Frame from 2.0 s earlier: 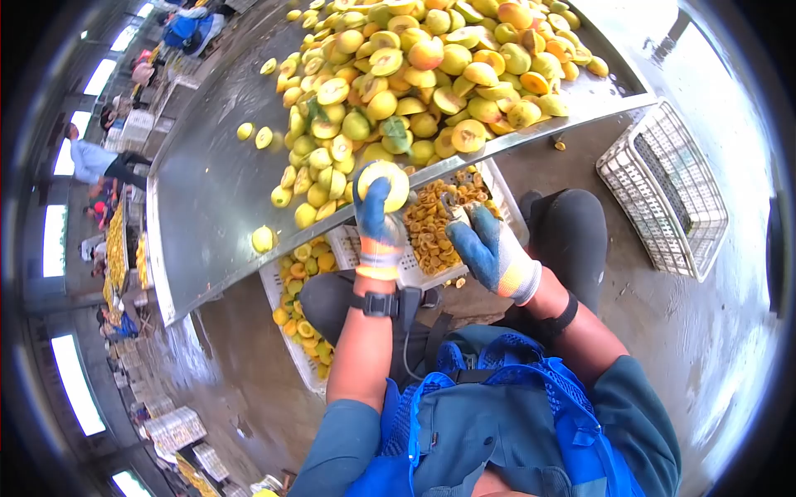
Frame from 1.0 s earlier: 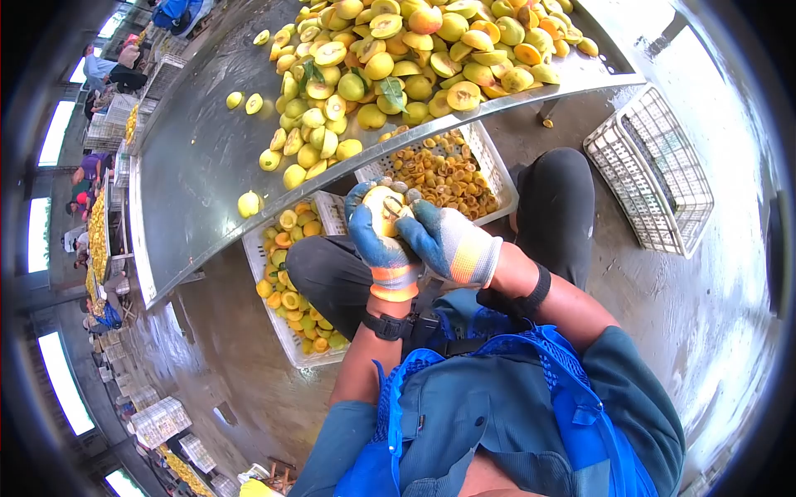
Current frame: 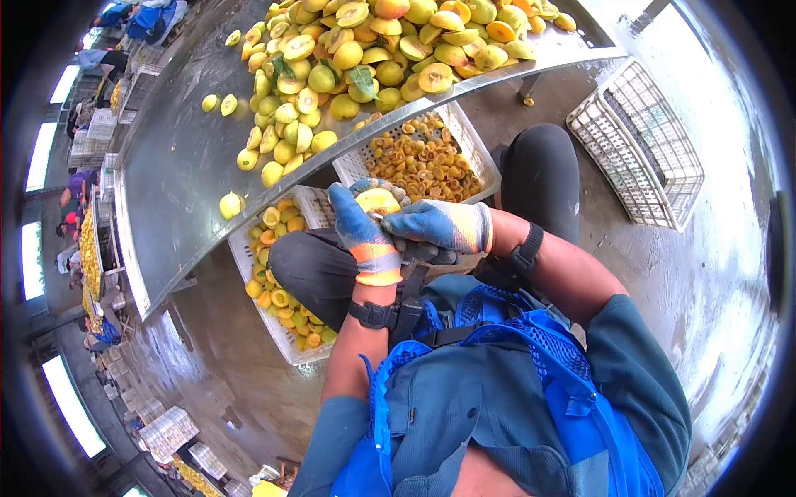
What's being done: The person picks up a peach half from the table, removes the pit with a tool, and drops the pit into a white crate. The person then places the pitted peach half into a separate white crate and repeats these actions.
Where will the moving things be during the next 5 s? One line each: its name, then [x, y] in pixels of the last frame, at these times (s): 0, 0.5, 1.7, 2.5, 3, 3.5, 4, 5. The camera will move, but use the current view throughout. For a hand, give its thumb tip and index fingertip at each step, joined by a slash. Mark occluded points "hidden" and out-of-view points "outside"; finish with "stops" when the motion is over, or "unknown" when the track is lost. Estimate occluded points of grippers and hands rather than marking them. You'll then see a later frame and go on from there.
metal pitting tool: [379, 217] [400, 212] [393, 155] [383, 193] [384, 196] [390, 207] [386, 209] [399, 212]
yellow peach half: [377, 203] [273, 233] hidden hidden hidden hidden hidden hidden
yellow peach half: [435, 77] [435, 77] [366, 156] [371, 190] [372, 189] [380, 198] [384, 198] [240, 268]
left hand: [331, 185]/[367, 184] [262, 220]/[260, 209] [359, 153]/[370, 136] [336, 178]/[364, 169] [336, 184]/[363, 174] [346, 176]/[375, 177] [343, 181]/[379, 181] [218, 254]/[226, 251]
right hand: [393, 229]/[399, 249] [400, 224]/[408, 230] [402, 175]/[410, 173] [389, 209]/[401, 210] [389, 213]/[394, 215] [393, 229]/[397, 225] [396, 213]/[401, 241] [400, 222]/[409, 221]

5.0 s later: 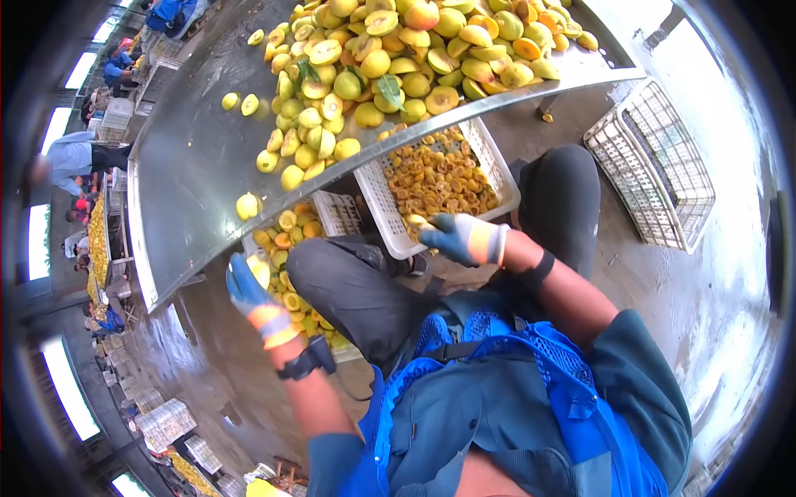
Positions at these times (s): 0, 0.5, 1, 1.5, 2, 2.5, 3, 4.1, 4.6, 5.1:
metal pitting tool: [420, 225] [449, 211] [487, 157] [435, 182] [410, 212] [412, 221] [412, 229] [414, 228] [426, 250] [417, 218]
yellow peach half: [442, 99] [445, 95] [424, 113] [403, 196] [394, 213] [400, 213] [400, 220] [414, 218] [389, 218] hidden
left hand: [236, 256]/[243, 253] [456, 102]/[435, 86] [438, 119]/[419, 90] [368, 187]/[394, 168] [363, 204]/[383, 188] [374, 194]/[396, 190] [365, 205]/[395, 195] [378, 202]/[408, 203] [364, 197]/[387, 193] [301, 184]/[294, 175]
right hand: [422, 235]/[429, 234] [445, 222]/[454, 213] [473, 170]/[476, 172] [419, 199]/[419, 193] [414, 230]/[417, 224] [416, 233]/[417, 238] [416, 228]/[422, 256] [420, 231]/[439, 262] [428, 234]/[427, 268] [421, 228]/[431, 235]

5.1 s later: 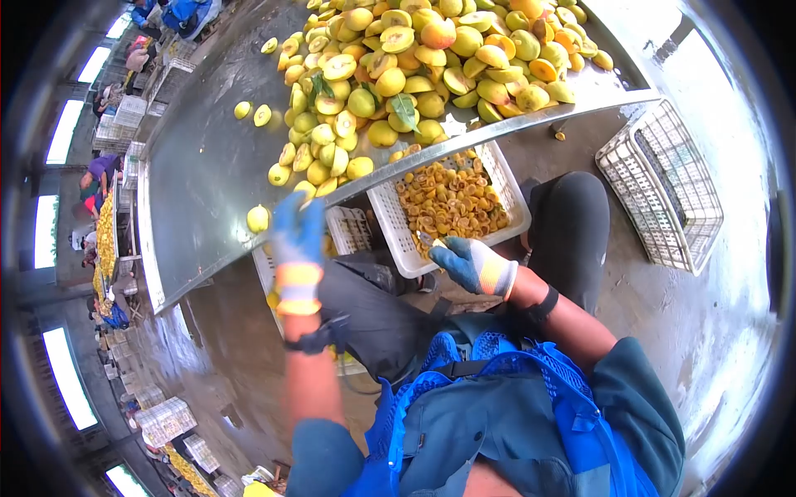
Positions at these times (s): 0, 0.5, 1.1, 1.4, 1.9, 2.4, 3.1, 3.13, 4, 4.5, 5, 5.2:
metal pitting tool: [429, 242] [464, 208] [459, 201] [453, 212] [443, 236] [421, 247] [420, 254] [419, 254] [419, 262] [420, 260] [423, 261] [425, 266]
yellow-green peach half: [382, 133] [401, 127] [431, 216] [411, 233] [400, 235] [407, 244] [407, 251] [407, 250] [408, 254] [411, 253] [414, 252] [419, 259]
green leaf: [404, 111] [397, 109] [451, 255] [438, 250] [438, 268] [434, 272] [428, 278] [428, 277] hidden hidden hidden hidden
left hand: [313, 206]/[307, 195] [405, 126]/[388, 124] [386, 228]/[404, 198] [408, 240]/[420, 217] [374, 232]/[394, 208] [372, 229]/[403, 221] [408, 234]/[419, 228] [401, 235]/[416, 229] [375, 231]/[406, 234] [373, 238]/[404, 236] [385, 231]/[414, 236] [391, 232]/[421, 241]
right hand: [432, 253]/[441, 260] [466, 221]/[463, 230] [447, 217]/[433, 227] [446, 232]/[445, 219] [448, 253]/[451, 241] [430, 265]/[441, 262] [429, 266]/[429, 276] [428, 263]/[428, 278] [428, 272]/[425, 279] [423, 274]/[428, 277] [428, 274]/[433, 280] [431, 277]/[436, 285]

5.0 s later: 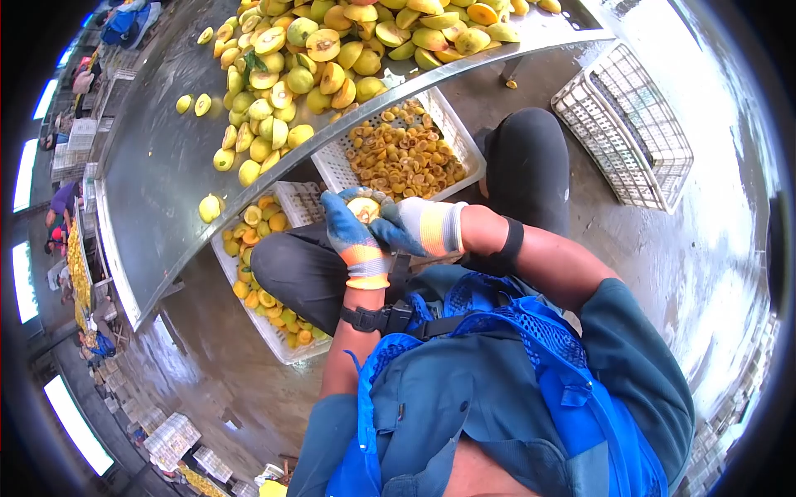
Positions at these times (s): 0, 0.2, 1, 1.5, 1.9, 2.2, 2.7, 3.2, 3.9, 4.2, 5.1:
metal pitting tool: [372, 217] [375, 223] [376, 230] [380, 233] [383, 209] [383, 197] [397, 185] [406, 185] [378, 154] [359, 191] [356, 212]
yellow-green peach half: [362, 210] [367, 217] [374, 221] [379, 221] [236, 271] hidden hidden hidden hidden hidden hidden
yellow-orange peach half: [332, 78] [332, 78] [332, 78] [332, 78] [332, 78] [332, 78] [332, 78] [333, 73] [345, 176] [340, 193] [348, 201]
green leaf: hidden hidden [389, 251] [392, 255] [382, 242] [379, 221] hidden hidden hidden hidden hidden
left hand: [327, 193]/[359, 193] [332, 192]/[366, 197] [340, 196]/[371, 205] [349, 194]/[380, 208] [220, 252]/[224, 246] [249, 232]/[233, 219] [362, 155]/[351, 149] [343, 77]/[326, 66] [310, 180]/[339, 149] [308, 192]/[318, 163] [310, 190]/[339, 178]
right hand: [378, 230]/[386, 237] [381, 233]/[390, 242] [378, 231]/[393, 253] [393, 232]/[404, 256] [389, 211]/[395, 229] [386, 209]/[399, 205] [398, 196]/[413, 189] [402, 194]/[409, 182] [364, 171]/[359, 161] [366, 212]/[374, 203] [367, 222]/[368, 234]

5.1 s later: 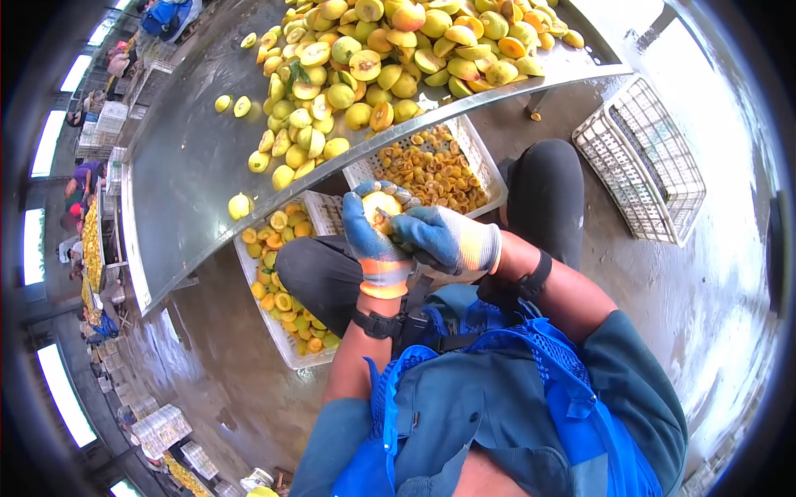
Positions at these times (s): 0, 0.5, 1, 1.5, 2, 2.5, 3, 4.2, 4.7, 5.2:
metal pitting tool: [388, 220] [390, 222] [401, 225] [400, 230] [421, 219] [428, 107] [415, 155] [388, 226] [392, 227] [403, 224]
yellow-orange peach half: [381, 210] [385, 211] [402, 212] [286, 245] hidden hidden hidden hidden hidden hidden
orange peach half: [381, 117] [381, 117] [381, 117] [381, 117] [378, 112] [390, 121] [376, 195] [384, 215] [390, 216] [402, 212]
green leaf: hidden hidden [417, 246] [407, 264] hidden hidden hidden [409, 254] [411, 254] [419, 256]
left hand: [347, 196]/[374, 188] [347, 196]/[376, 190] [370, 194]/[398, 192] [271, 228]/[271, 220] [385, 111]/[364, 105] [399, 136]/[389, 114] [388, 189]/[373, 173] [356, 198]/[381, 198] [358, 195]/[385, 199] [376, 191]/[405, 199]
right hand: [398, 229]/[396, 242] [399, 238]/[404, 244] [410, 221]/[424, 251] [401, 240]/[397, 250] [419, 231]/[431, 226] [416, 122]/[412, 133] [406, 179]/[411, 172] [398, 234]/[399, 249] [399, 233]/[406, 260] [415, 224]/[426, 249]

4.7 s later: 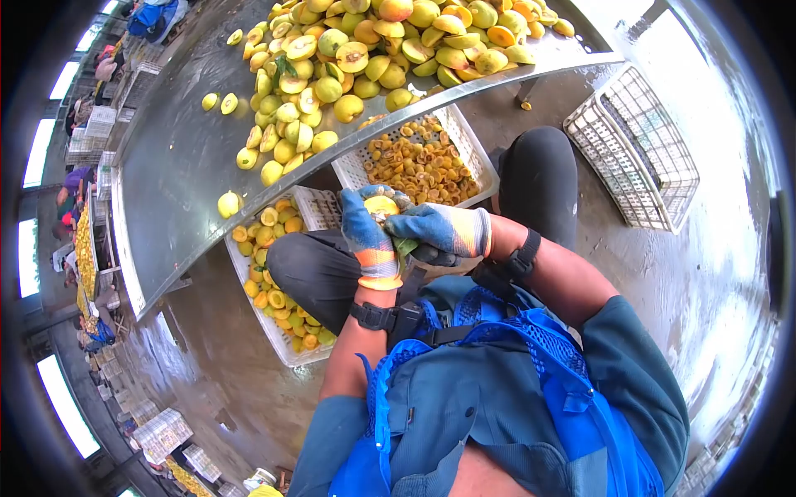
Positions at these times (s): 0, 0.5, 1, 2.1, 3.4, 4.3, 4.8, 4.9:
metal pitting tool: [383, 219] [393, 215] [397, 213] [425, 193] [385, 204] [380, 208] stops
orange peach half: [381, 207] [394, 204] [244, 252] hidden hidden hidden hidden hidden
yellow-green peach half: [348, 108] [348, 108] [348, 108] [341, 99] [369, 200] [363, 200] stops
green leaf: [403, 246] [412, 247] [398, 242] [418, 216] hidden hidden hidden hidden
left hand: [348, 188]/[375, 190] [365, 183]/[395, 190] [240, 235]/[234, 234] [350, 99]/[336, 98] [335, 188]/[362, 177] [339, 193]/[360, 180] [334, 195]/[355, 176] [333, 198]/[354, 178]
right hand: [390, 224]/[398, 252] [406, 215]/[418, 241] [399, 203]/[404, 216] [423, 205]/[426, 207] [388, 216]/[397, 217] [385, 219]/[385, 209] [383, 220]/[389, 221] [383, 217]/[390, 221]

